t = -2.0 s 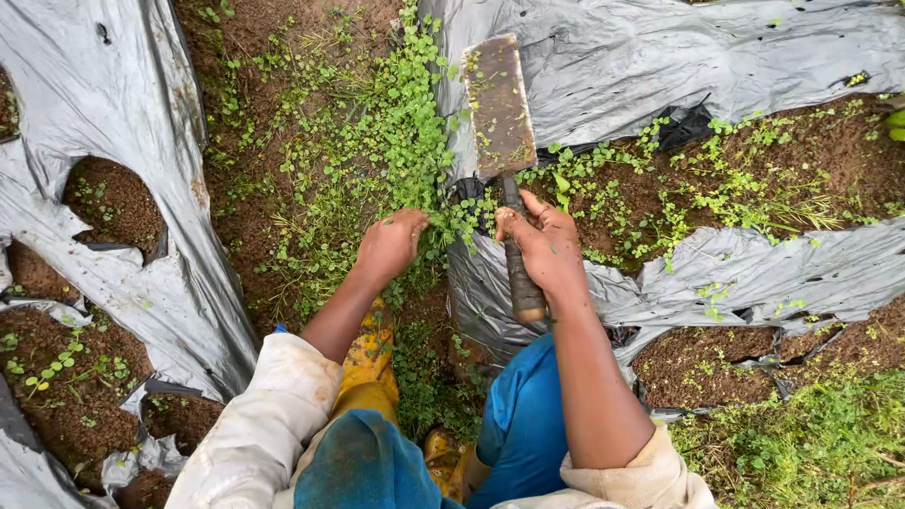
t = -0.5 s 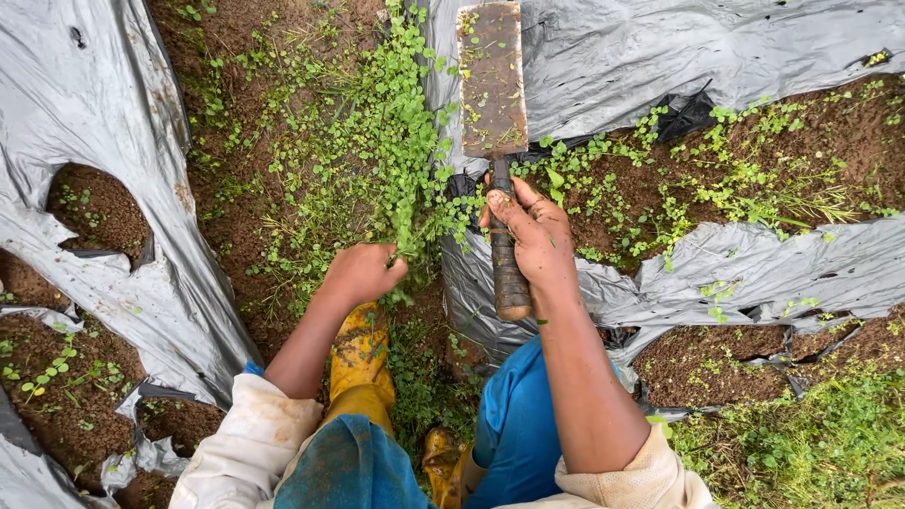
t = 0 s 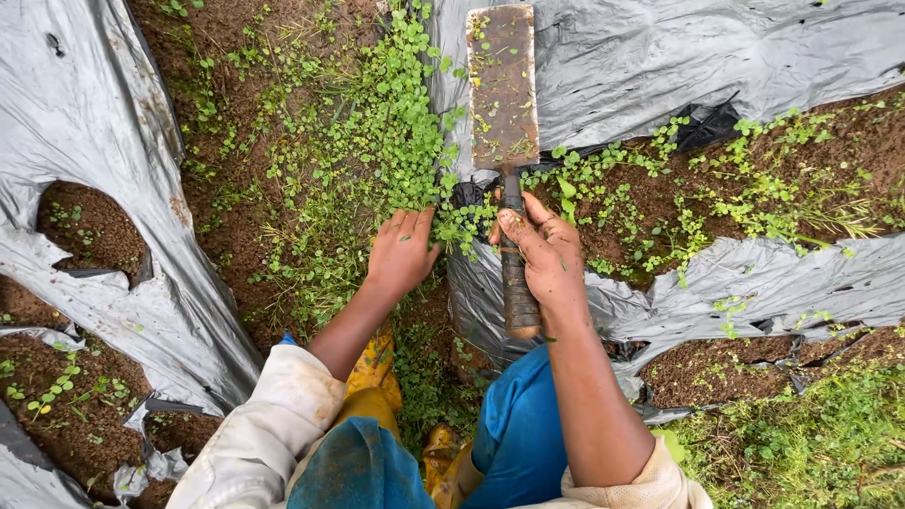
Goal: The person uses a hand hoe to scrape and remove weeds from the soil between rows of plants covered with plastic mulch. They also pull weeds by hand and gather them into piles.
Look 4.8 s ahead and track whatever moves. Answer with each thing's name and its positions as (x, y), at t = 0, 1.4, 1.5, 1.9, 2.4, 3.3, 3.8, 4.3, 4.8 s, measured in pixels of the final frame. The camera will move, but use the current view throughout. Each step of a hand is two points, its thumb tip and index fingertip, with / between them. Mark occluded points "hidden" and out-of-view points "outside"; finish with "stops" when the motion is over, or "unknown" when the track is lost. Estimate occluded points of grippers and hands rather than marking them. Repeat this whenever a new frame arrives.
broad-bladed hand hoe with black handle: (506, 147) (527, 152) (527, 151) (524, 153) (522, 154) (527, 157) (531, 158) (537, 157) (550, 159)
left hand: (437, 244)/(427, 213) (421, 242)/(430, 231) (419, 245)/(426, 230) (424, 239)/(431, 225) (422, 258)/(431, 245) (410, 248)/(414, 233) (336, 218)/(336, 211) (431, 228)/(415, 174) (396, 226)/(397, 215)
right hand: (505, 212)/(500, 192) (520, 215)/(515, 192) (518, 214)/(513, 191) (517, 217)/(513, 196) (520, 217)/(515, 193) (522, 217)/(515, 191) (523, 217)/(518, 190) (529, 217)/(523, 188) (540, 219)/(539, 186)

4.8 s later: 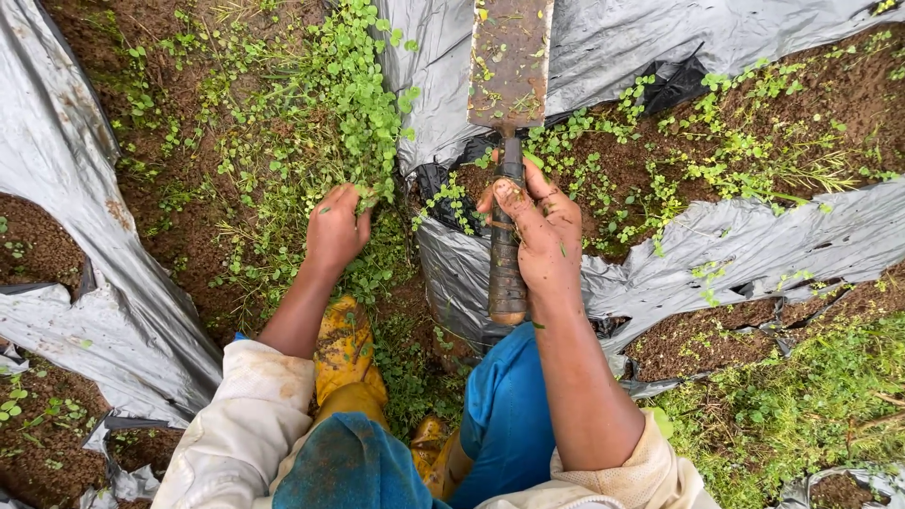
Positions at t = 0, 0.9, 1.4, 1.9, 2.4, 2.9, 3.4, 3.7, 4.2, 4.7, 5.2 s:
broad-bladed hand hoe with black handle: (508, 116) (524, 111) (522, 105) (519, 88) (516, 84) (523, 87) (514, 91) (515, 96) (507, 95) (505, 104) (498, 109)
left hand: (363, 209)/(364, 197) (450, 191)/(448, 187) (324, 138)/(328, 126) (383, 137)/(384, 136) (346, 103)/(315, 68) (356, 138)/(356, 134) (379, 132)/(347, 115) (373, 154)/(364, 134) (351, 179)/(349, 161) (404, 218)/(362, 180) (398, 219)/(376, 195)
right hand: (501, 182)/(500, 148) (509, 185)/(514, 143) (510, 180)/(514, 141) (514, 172)/(507, 140) (519, 170)/(513, 139) (520, 168)/(515, 137) (513, 173)/(508, 141) (517, 174)/(511, 145) (509, 169)/(506, 140) (495, 179)/(500, 142) (493, 182)/(495, 147)

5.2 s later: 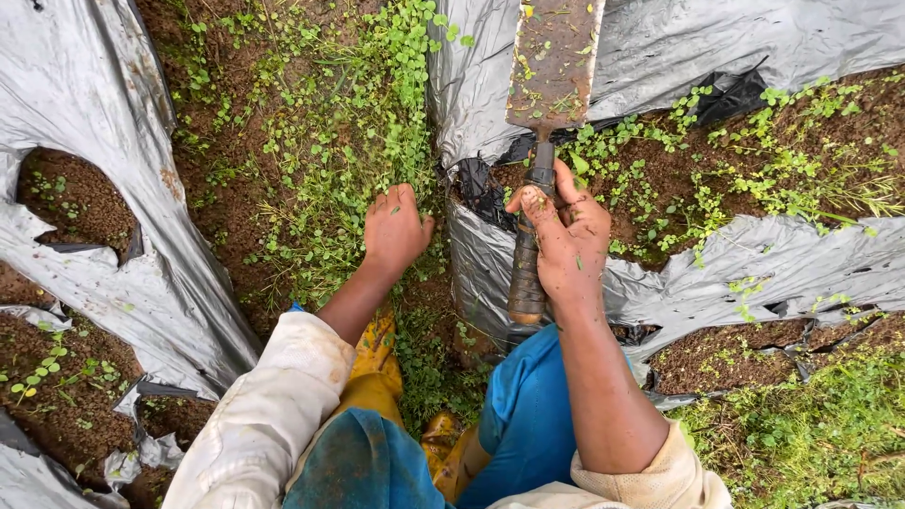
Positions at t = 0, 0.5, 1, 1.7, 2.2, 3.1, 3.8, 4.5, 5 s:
broad-bladed hand hoe with black handle: (547, 116) (507, 129) (466, 134) (433, 224) (363, 236) (416, 234) (429, 209) (415, 121) (421, 103)
clump of small-leaved green weeds: (407, 173) (378, 166) (323, 190) (296, 208) (283, 217) (283, 224) (315, 207) (305, 221) (305, 221)
left hand: (425, 217)/(405, 192) (368, 216)/(347, 199) (309, 240)/(290, 221) (296, 257)/(280, 241) (291, 253)/(275, 242) (290, 269)/(274, 250) (315, 257)/(305, 231) (133, 201)/(108, 166) (127, 196)/(107, 164)
right hand: (537, 187)/(539, 153) (504, 224)/(507, 178) (470, 221)/(489, 177) (420, 309)/(446, 287) (385, 313)/(388, 323) (412, 312)/(432, 298) (407, 277)/(419, 269) (401, 210)/(403, 181) (396, 169)/(406, 165)

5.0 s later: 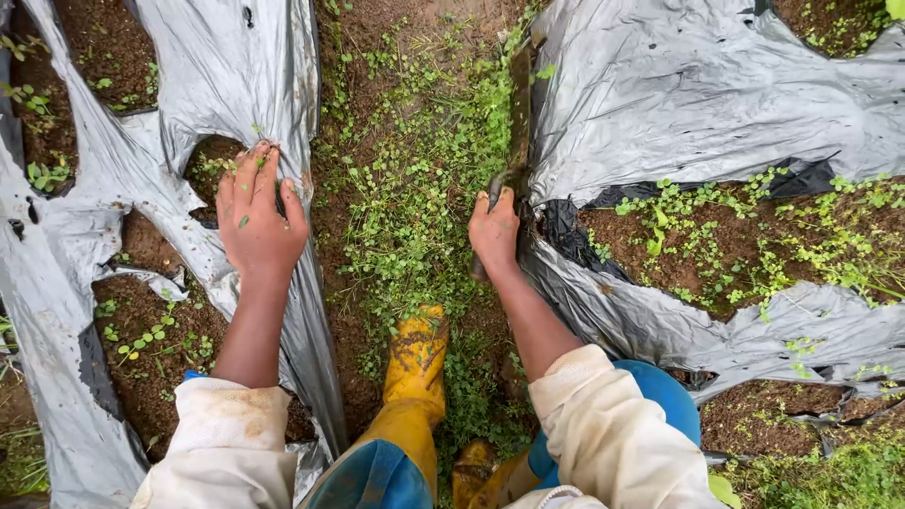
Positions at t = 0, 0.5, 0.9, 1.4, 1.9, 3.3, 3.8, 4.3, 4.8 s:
broad-bladed hand hoe with black handle: (518, 141) (510, 133) (516, 138) (531, 127) (507, 148) (459, 202) (478, 190) (489, 170) (495, 157)
left hand: (282, 180)/(275, 150) (279, 179)/(274, 153) (278, 179)/(273, 153) (276, 187)/(275, 160) (276, 184)/(275, 158) (284, 192)/(274, 168) (285, 194)/(274, 168) (284, 194)/(274, 171) (288, 193)/(282, 172)
right hand: (484, 195)/(491, 192) (485, 184)/(489, 185) (493, 195)/(494, 194) (494, 183)/(494, 186) (484, 199)/(488, 197) (451, 266)/(451, 267) (463, 244)/(463, 242) (474, 222)/(476, 222) (474, 190)/(467, 209)

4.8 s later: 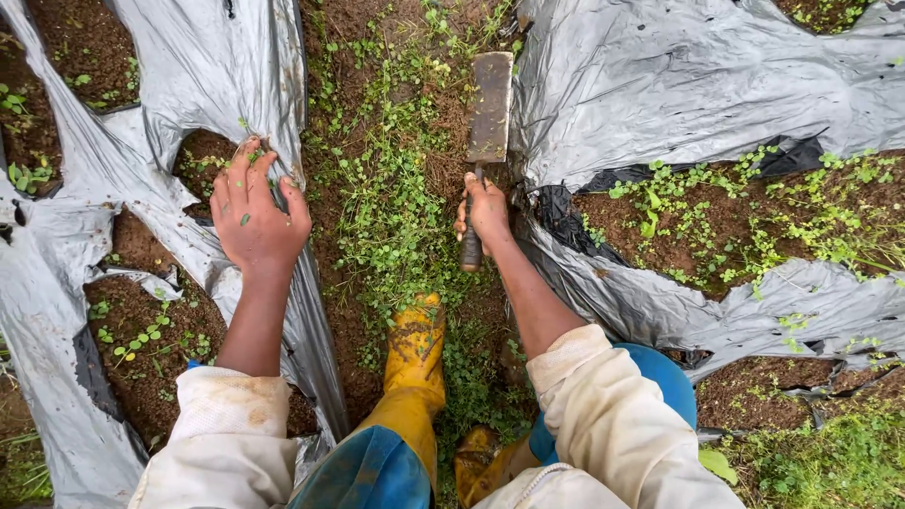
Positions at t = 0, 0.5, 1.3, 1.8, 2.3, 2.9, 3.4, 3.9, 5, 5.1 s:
broad-bladed hand hoe with black handle: (488, 139) (452, 141) (477, 170) (754, 185) outside outside outside outside (892, 229) (895, 230)
left hand: (280, 179)/(273, 157) (280, 179)/(267, 144) (276, 177)/(268, 145) (290, 182)/(290, 153) (631, 112)/(630, 31) (637, 168)/(641, 152) (730, 117)/(727, 119) (786, 60)/(800, 56) (644, 171)/(639, 170) (653, 181)/(647, 183)
right hand: (467, 173)/(461, 192) (451, 197)/(446, 211) (483, 226)/(498, 205) (705, 251)/(688, 249) (826, 254)/(824, 252) (824, 241)/(821, 231) (826, 239)/(827, 233) (821, 237)/(820, 239) (798, 237)/(790, 233) (802, 237)/(793, 234)

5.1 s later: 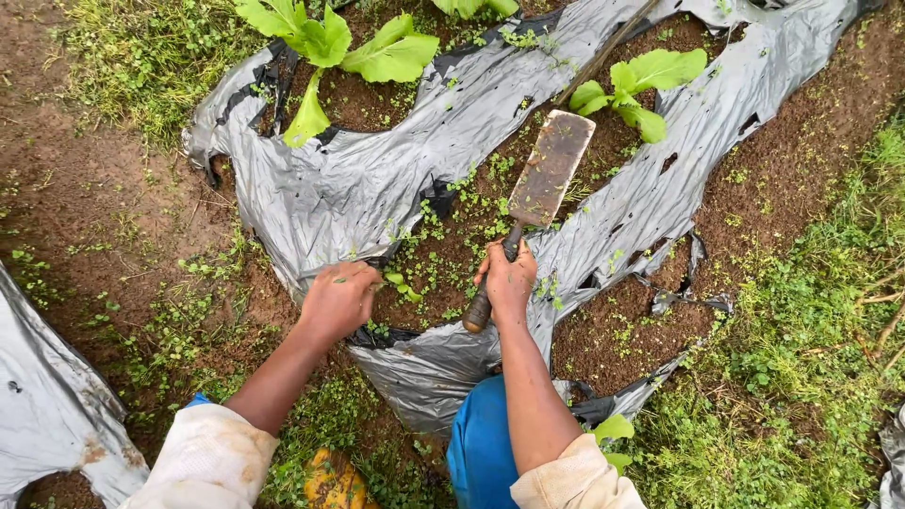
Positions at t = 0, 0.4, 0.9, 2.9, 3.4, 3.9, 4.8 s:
broad-bladed hand hoe with black handle: (537, 201) (539, 203) (537, 204) (429, 416) (413, 270) (426, 138) outside
left hand: (372, 284)/(376, 285) (395, 332)/(397, 316) (392, 337)/(392, 336) unknown
right hand: (493, 245)/(490, 246) (493, 248)/(491, 246) (493, 248)/(493, 245) outside (478, 471)/(517, 495) (477, 273)/(535, 247) outside

